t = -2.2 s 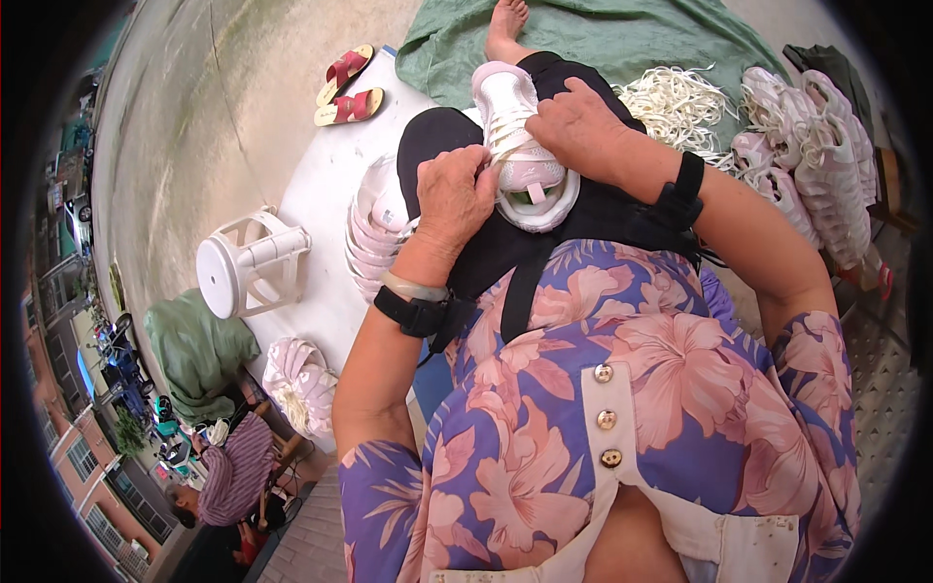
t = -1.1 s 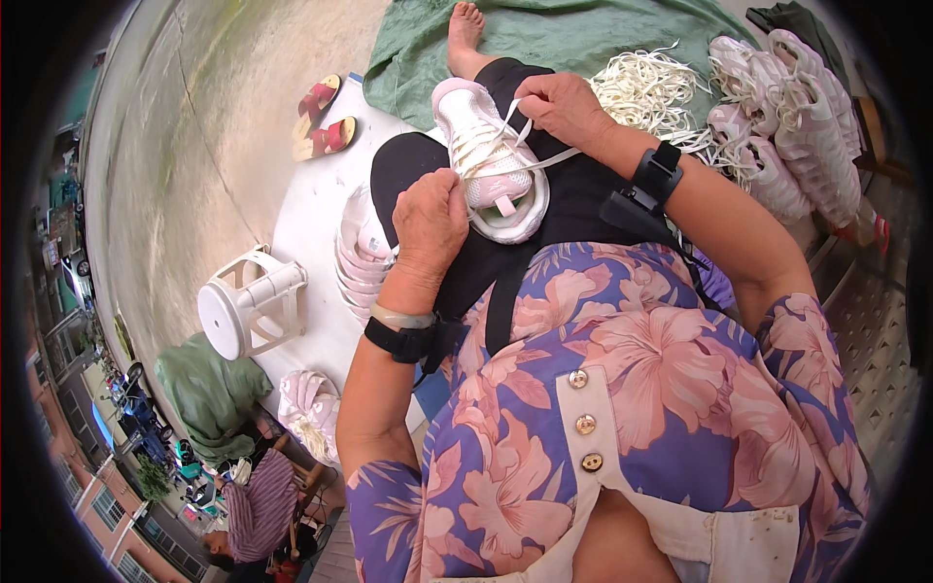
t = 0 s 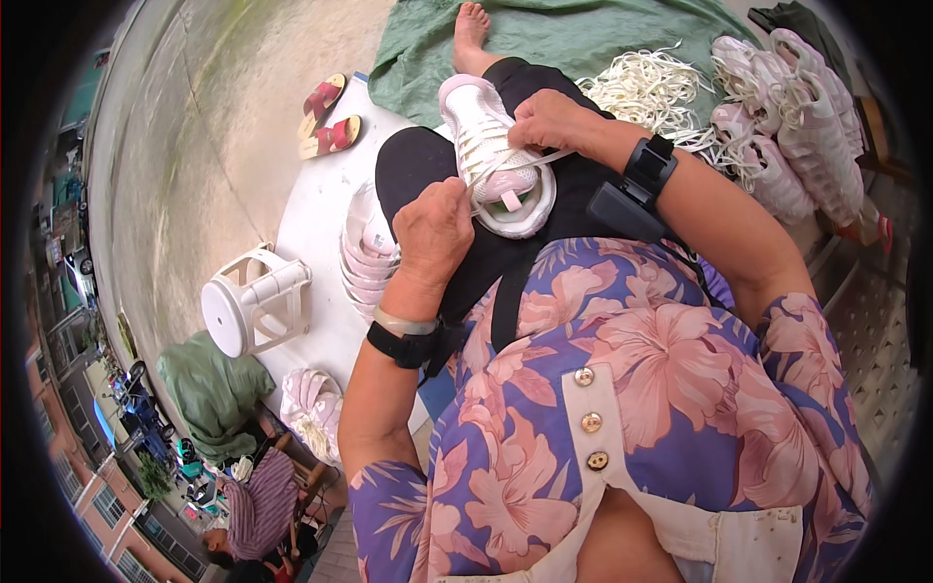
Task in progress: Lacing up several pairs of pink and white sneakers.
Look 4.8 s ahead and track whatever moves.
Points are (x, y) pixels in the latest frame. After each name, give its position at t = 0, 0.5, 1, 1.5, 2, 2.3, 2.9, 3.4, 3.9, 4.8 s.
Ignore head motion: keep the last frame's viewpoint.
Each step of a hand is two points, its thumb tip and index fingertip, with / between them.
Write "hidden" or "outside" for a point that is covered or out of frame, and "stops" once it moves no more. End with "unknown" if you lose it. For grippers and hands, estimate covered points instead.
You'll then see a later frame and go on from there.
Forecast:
white shoelace: (491, 152) (489, 155) (488, 154) (489, 154) (489, 155) (475, 157) (473, 214) (487, 152) stops
left hand: (466, 190)/(462, 195) (385, 240)/(385, 245) (381, 264)/(377, 269) (377, 252)/(379, 258) (381, 254)/(384, 265) (521, 295)/(499, 299) (449, 276)/(449, 287) (379, 252)/(377, 238) (351, 272)/(348, 261) (408, 189)/(421, 210)
right hand: (516, 143)/(533, 142) (518, 144)/(527, 142) (521, 134)/(523, 140) (525, 134)/(527, 140) (523, 135)/(526, 141) (507, 166)/(500, 153) (457, 134)/(462, 134) (538, 83)/(518, 70) (680, 136)/(675, 121) (577, 112)/(582, 131)

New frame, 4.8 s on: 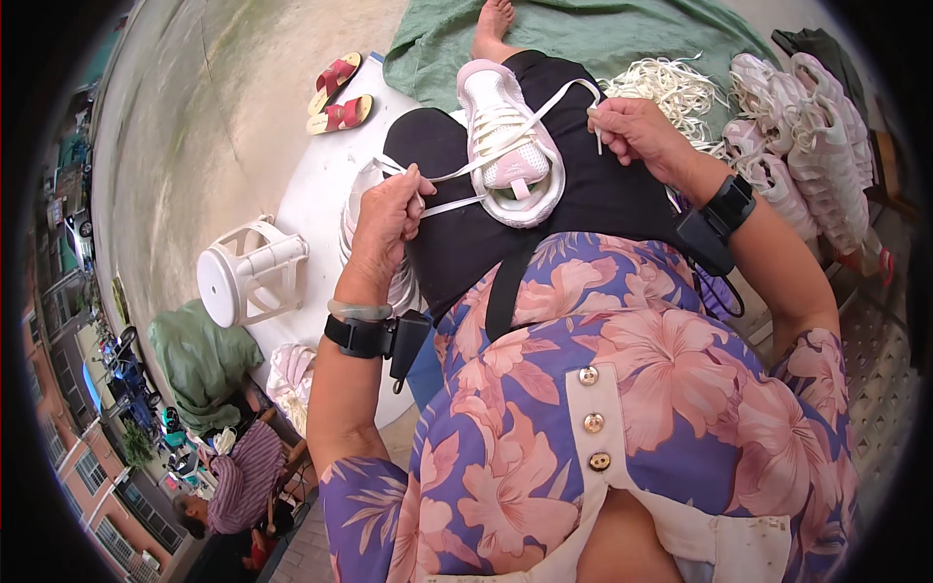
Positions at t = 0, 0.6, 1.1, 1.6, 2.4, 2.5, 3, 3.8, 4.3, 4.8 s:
white shoelace: (503, 138) (498, 137) (496, 137) (497, 137) (512, 130) (512, 130) (512, 127) (513, 128) (505, 121) (504, 120)
left hand: (415, 170)/(426, 193) (443, 171)/(448, 174) (450, 178)/(451, 180) (456, 171)/(456, 173) (472, 155)/(477, 167) (473, 154)/(478, 167) (474, 153)/(480, 166) (484, 165)/(469, 174) (491, 181)/(475, 174) (490, 175)/(481, 176)
right hand: (590, 110)/(594, 129) (551, 127)/(551, 131) (549, 129)/(550, 131) (544, 135)/(553, 136) (561, 135)/(571, 135) (561, 135)/(572, 134) (563, 131)/(572, 129) (571, 138)/(586, 138) (505, 168)/(504, 161) (496, 166)/(500, 164)

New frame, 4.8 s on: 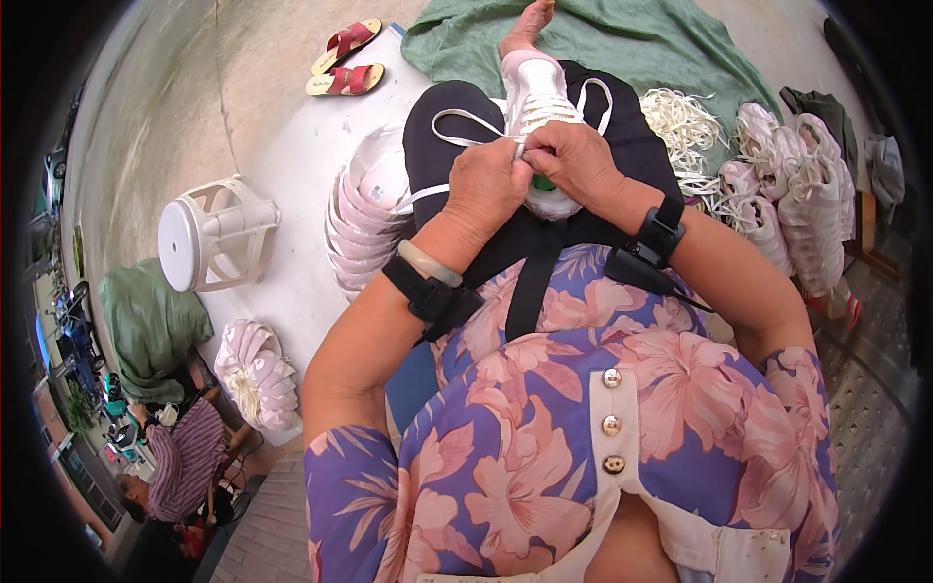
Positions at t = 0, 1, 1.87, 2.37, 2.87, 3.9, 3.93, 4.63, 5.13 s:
pink and white sneaker upper: (542, 120) (543, 136) (545, 121) (538, 116) (534, 137) (550, 140) stops
white shoelace: (545, 112) (543, 126) (567, 120) (560, 121) (528, 129) (550, 136) (550, 136) (550, 136) (542, 129)
pink and white sneaker upper: (383, 172) (383, 172) (383, 172) (383, 172) (383, 172) (387, 171) (387, 170) (314, 156) (384, 134)
left hand: (525, 163)/(512, 162) (494, 135)/(485, 134) (568, 153)/(569, 142) (565, 149)/(560, 141) (435, 194)/(433, 189) (352, 179)/(344, 177) (357, 177)/(346, 174) (261, 197)/(257, 200) (339, 190)/(354, 193)
right hand: (531, 155)/(534, 155) (629, 168)/(639, 168) (589, 160)/(603, 149) (587, 159)/(587, 152) (584, 165)/(592, 118) (620, 119)/(607, 118) (621, 119)/(608, 117) (623, 116)/(609, 117) (594, 179)/(596, 147)

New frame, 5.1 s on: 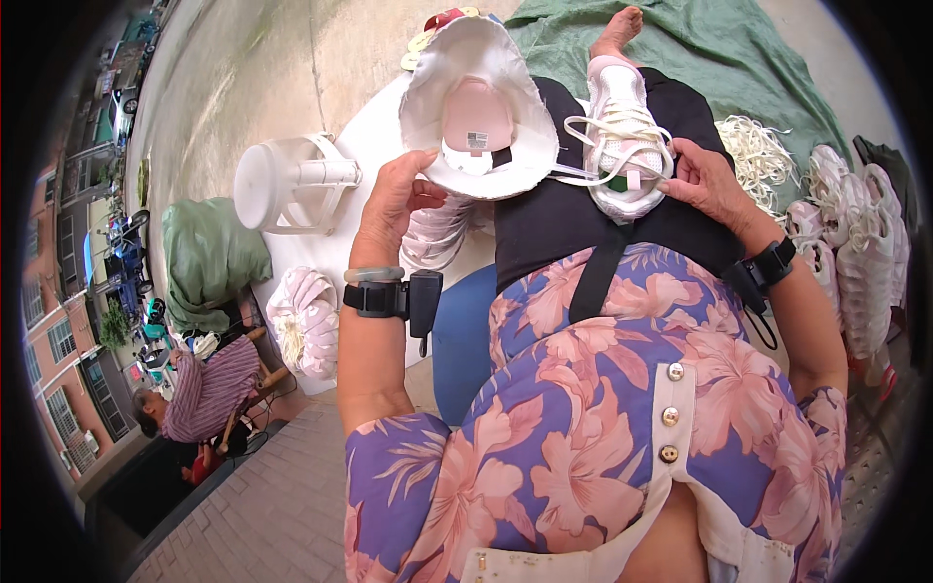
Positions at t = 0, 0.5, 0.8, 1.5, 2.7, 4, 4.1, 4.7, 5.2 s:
pink and white sneaker upper: (625, 140) (619, 136) (617, 138) (624, 97) stops
pink and white sneaker upper: (477, 111) (583, 118) (610, 124) (668, 146) (573, 130) (598, 141) (590, 143) (685, 134) (676, 151)
tied stack of sneaker uppers: (437, 226) (437, 226) (437, 226) (437, 226) (437, 226) (441, 188) (440, 187) (474, 129) (463, 167)
left hand: (429, 153)/(441, 159) (524, 188)/(508, 164) (549, 177)/(530, 163) (612, 215)/(606, 201) (426, 102)/(419, 123) (497, 222)/(486, 219) (490, 215)/(479, 218) (579, 192)/(546, 214) (574, 193)/(570, 208)
right hand: (664, 186)/(670, 156) (654, 152)/(659, 139) (648, 153)/(652, 138) (667, 176)/(656, 146) (573, 175)/(553, 164) (667, 208)/(618, 156) (665, 205)/(613, 156) (752, 134)/(695, 115) (721, 145)/(679, 157)

